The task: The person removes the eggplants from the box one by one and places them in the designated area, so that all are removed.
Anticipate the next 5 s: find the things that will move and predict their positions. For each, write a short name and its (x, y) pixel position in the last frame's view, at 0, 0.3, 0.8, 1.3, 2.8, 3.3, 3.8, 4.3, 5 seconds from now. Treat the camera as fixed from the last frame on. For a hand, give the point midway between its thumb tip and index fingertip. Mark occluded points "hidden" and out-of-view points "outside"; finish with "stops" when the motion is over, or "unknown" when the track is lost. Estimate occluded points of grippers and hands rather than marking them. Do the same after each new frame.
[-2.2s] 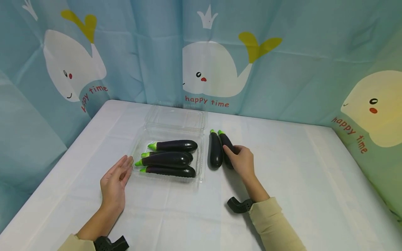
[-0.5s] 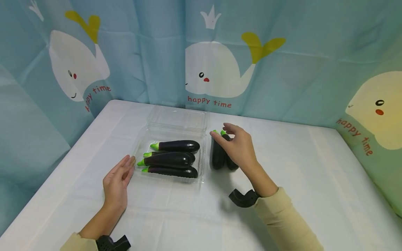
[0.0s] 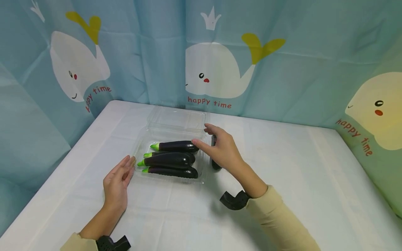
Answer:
dark purple eggplant with green stem: (167, 161) (167, 161) (167, 161) (167, 160) (197, 137) (224, 132) (241, 133) (244, 139) (243, 143)
right hand: (206, 133) (195, 139) (180, 148) (170, 158) (208, 139) (234, 135) (251, 135) (254, 138) (253, 143)

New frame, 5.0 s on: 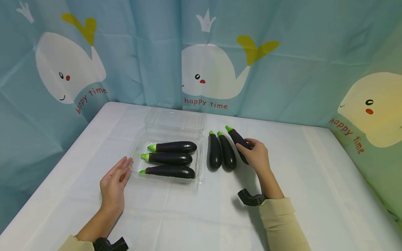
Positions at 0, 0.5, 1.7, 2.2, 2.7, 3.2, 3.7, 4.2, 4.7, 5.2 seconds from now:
right hand: (249, 142) (250, 145) (248, 146) (240, 133) (219, 134) (199, 145) (186, 158) (180, 165) (180, 170) (179, 171)

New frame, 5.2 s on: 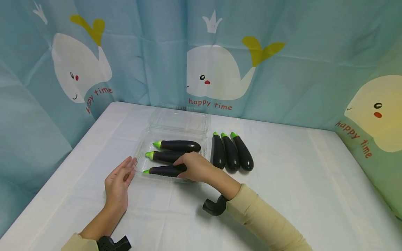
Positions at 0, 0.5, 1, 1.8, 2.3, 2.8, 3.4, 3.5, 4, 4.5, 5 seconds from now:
dark purple eggplant with green stem: (171, 171) (170, 169) (180, 150) (210, 140) (232, 139) (246, 138) (257, 141) (258, 143) (255, 148) stops
right hand: (183, 172) (182, 170) (193, 153) (223, 144) (244, 142) (258, 142) (269, 143) (270, 145) (268, 150) stops

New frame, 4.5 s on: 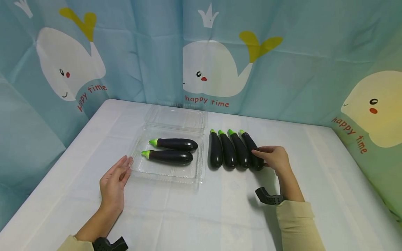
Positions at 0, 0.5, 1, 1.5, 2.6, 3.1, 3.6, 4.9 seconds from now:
dark purple eggplant with green stem: (169, 156) (169, 156) (169, 156) (169, 156) (169, 156) (169, 156) (169, 155) (170, 148)
right hand: (264, 150) (264, 150) (265, 149) (266, 145) (212, 143) (193, 152) (185, 156) (185, 151)

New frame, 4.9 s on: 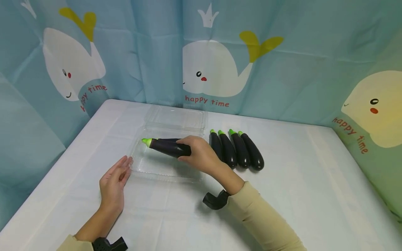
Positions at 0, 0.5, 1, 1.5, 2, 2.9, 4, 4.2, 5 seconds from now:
dark purple eggplant with green stem: (170, 148) (189, 137) (211, 134) (235, 132) (252, 134) (266, 141) (265, 149) stops
right hand: (185, 151) (205, 142) (224, 140) (249, 138) (266, 139) (280, 145) (277, 152) (277, 152) (280, 141)

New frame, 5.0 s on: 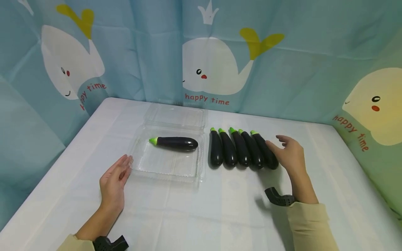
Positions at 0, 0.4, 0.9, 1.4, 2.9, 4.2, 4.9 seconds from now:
dark purple eggplant with green stem: (175, 143) (175, 143) (175, 143) (175, 143) (174, 143) (174, 143) (181, 131)
right hand: (280, 139) (263, 132) (246, 132) (225, 135) (189, 147) (190, 145) (199, 138)

